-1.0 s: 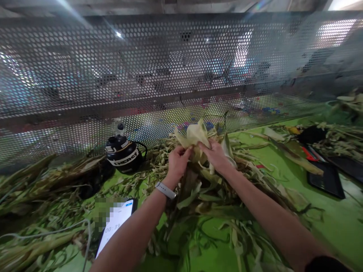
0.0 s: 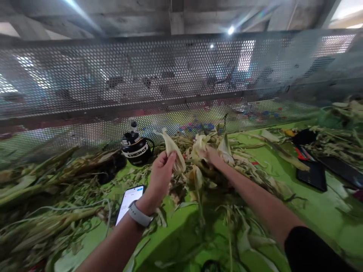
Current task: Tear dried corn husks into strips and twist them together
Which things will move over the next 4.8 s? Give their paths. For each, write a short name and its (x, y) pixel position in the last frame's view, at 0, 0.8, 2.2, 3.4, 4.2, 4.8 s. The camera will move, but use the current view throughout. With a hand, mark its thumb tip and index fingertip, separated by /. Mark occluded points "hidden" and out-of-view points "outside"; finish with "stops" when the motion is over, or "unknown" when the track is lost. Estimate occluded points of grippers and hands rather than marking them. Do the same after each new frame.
pale corn husk cluster: (200, 147) (195, 139) stops
broad pale yellow corn husk: (174, 153) (173, 196) (195, 224) (201, 207) (192, 219) (190, 225)
small whitish corn husk: hidden (161, 202) (166, 213) (179, 223) hidden hidden
left hand: (178, 151)/(178, 154) (178, 207)/(175, 193) (180, 221)/(175, 209) (186, 237)/(192, 232) (186, 230)/(186, 236) (191, 237)/(185, 230)
right hand: (201, 144)/(202, 148) (190, 208)/(185, 195) (191, 215)/(191, 207) (190, 229)/(192, 218) (191, 243)/(194, 227) (192, 225)/(198, 216)

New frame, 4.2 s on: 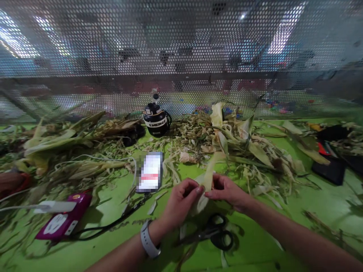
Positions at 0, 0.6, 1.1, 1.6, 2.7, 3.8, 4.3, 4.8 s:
broad pale yellow corn husk: (208, 181) (205, 185) (208, 208) (207, 212) (204, 190) (203, 189) (218, 200) hidden
left hand: (202, 188)/(200, 192) (205, 193)/(200, 188) (211, 204)/(213, 197) (211, 211)/(214, 209) (203, 188)/(199, 191) (198, 193)/(197, 201) (189, 183)/(188, 190) (193, 182)/(192, 179)
right hand: (206, 196)/(208, 187) (208, 185)/(212, 181) (206, 193)/(200, 182) (210, 188)/(207, 182) (203, 187)/(204, 189) (206, 193)/(206, 195) (213, 215)/(210, 216) unknown

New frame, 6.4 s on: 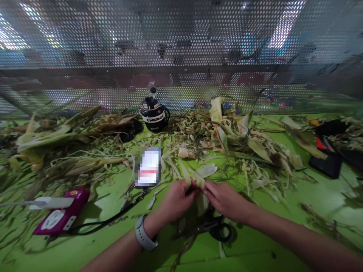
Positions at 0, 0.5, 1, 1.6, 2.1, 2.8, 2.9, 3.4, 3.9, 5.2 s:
broad pale yellow corn husk: (199, 184) (190, 187) (197, 192) (169, 165) (178, 176) (181, 177) (181, 177) (185, 178) (185, 178) (188, 181)
small whitish corn husk: (206, 171) (206, 171) (206, 171) (203, 172) (201, 175) (202, 180) (202, 180) (203, 182) stops
left hand: (198, 191)/(200, 196) (192, 186)/(192, 190) (196, 177)/(202, 185) (167, 158)/(163, 162) (198, 177)/(191, 187) (200, 183)/(190, 194) (201, 184)/(193, 194) (199, 187)/(202, 190) (198, 186)/(200, 191) (198, 189)/(205, 193)
right hand: (206, 191)/(206, 195) (245, 194)/(238, 198) (197, 190)/(194, 176) (208, 175)/(207, 172) (200, 184)/(200, 171) (201, 187)/(204, 185) (201, 187)/(204, 186) (203, 187)/(205, 191) (203, 186)/(205, 192) (208, 191)/(205, 194)

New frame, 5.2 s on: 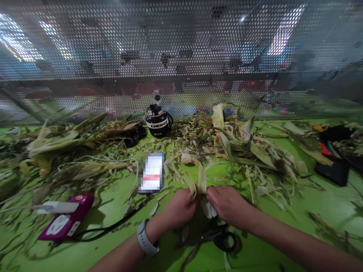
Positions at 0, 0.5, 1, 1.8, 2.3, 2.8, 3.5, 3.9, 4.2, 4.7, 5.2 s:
broad pale yellow corn husk: (191, 187) (191, 185) (181, 179) (188, 195) (186, 187) (184, 183) (186, 189) (186, 193) (186, 195) (197, 186) (201, 184)
small whitish corn husk: (204, 189) (205, 198) hidden hidden hidden hidden hidden hidden hidden hidden hidden
left hand: (201, 196)/(208, 200) (198, 200)/(205, 205) (198, 184)/(189, 199) (193, 175)/(196, 183) (185, 173)/(190, 168) (183, 177)/(185, 165) (182, 172)/(187, 168) (183, 172)/(189, 169) (184, 171)/(193, 177) (192, 179)/(196, 187) (201, 189)/(200, 196)
right hand: (211, 198)/(208, 200) (210, 212)/(199, 208) unknown

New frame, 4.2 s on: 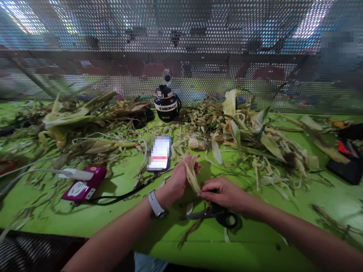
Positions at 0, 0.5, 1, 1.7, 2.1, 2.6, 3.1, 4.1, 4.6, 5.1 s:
broad pale yellow corn husk: (192, 177) (204, 169) (208, 168) (209, 170) (208, 165) (223, 150) (216, 162) (217, 166) (210, 159) (216, 164)
left hand: (191, 155)/(200, 161) (200, 163)/(203, 170) (208, 172)/(206, 179) (216, 178)/(215, 184) (210, 171)/(208, 180) (204, 166)/(202, 179) (206, 167)/(206, 161) (215, 179)/(215, 176) (208, 171)/(208, 167) (214, 179)/(209, 171)
right hand: (200, 196)/(203, 203) (216, 165)/(211, 169) (214, 165)/(211, 169) (213, 166)/(208, 170) (217, 160)/(215, 168) (223, 158)/(219, 162) (211, 177)/(209, 178) (225, 157)/(222, 158) (218, 161)/(219, 165) (212, 171)/(212, 171)

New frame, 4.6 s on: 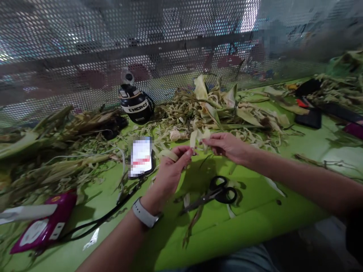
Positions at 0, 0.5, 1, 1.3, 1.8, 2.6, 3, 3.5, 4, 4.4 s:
broad pale yellow corn husk: (194, 141) (201, 144) (200, 145) (202, 136) (189, 166) (201, 145) (201, 146) (200, 146) (201, 144) (201, 142)
left hand: (194, 152)/(194, 150) (203, 159)/(197, 155) (203, 160)/(200, 164) (179, 145)/(189, 142) (173, 143)/(185, 138) (196, 155)/(197, 155) (198, 158)/(200, 158) (196, 160)/(200, 161) (197, 162)/(198, 162) (200, 154)/(206, 159)
right hand: (203, 141)/(205, 145) (199, 153)/(200, 154) (200, 150)/(202, 156) (201, 148)/(200, 150) (194, 183)/(192, 184) (202, 147)/(203, 148) (201, 151)/(202, 152) (200, 152)/(204, 153) (200, 153)/(204, 157) (201, 154)/(202, 155)

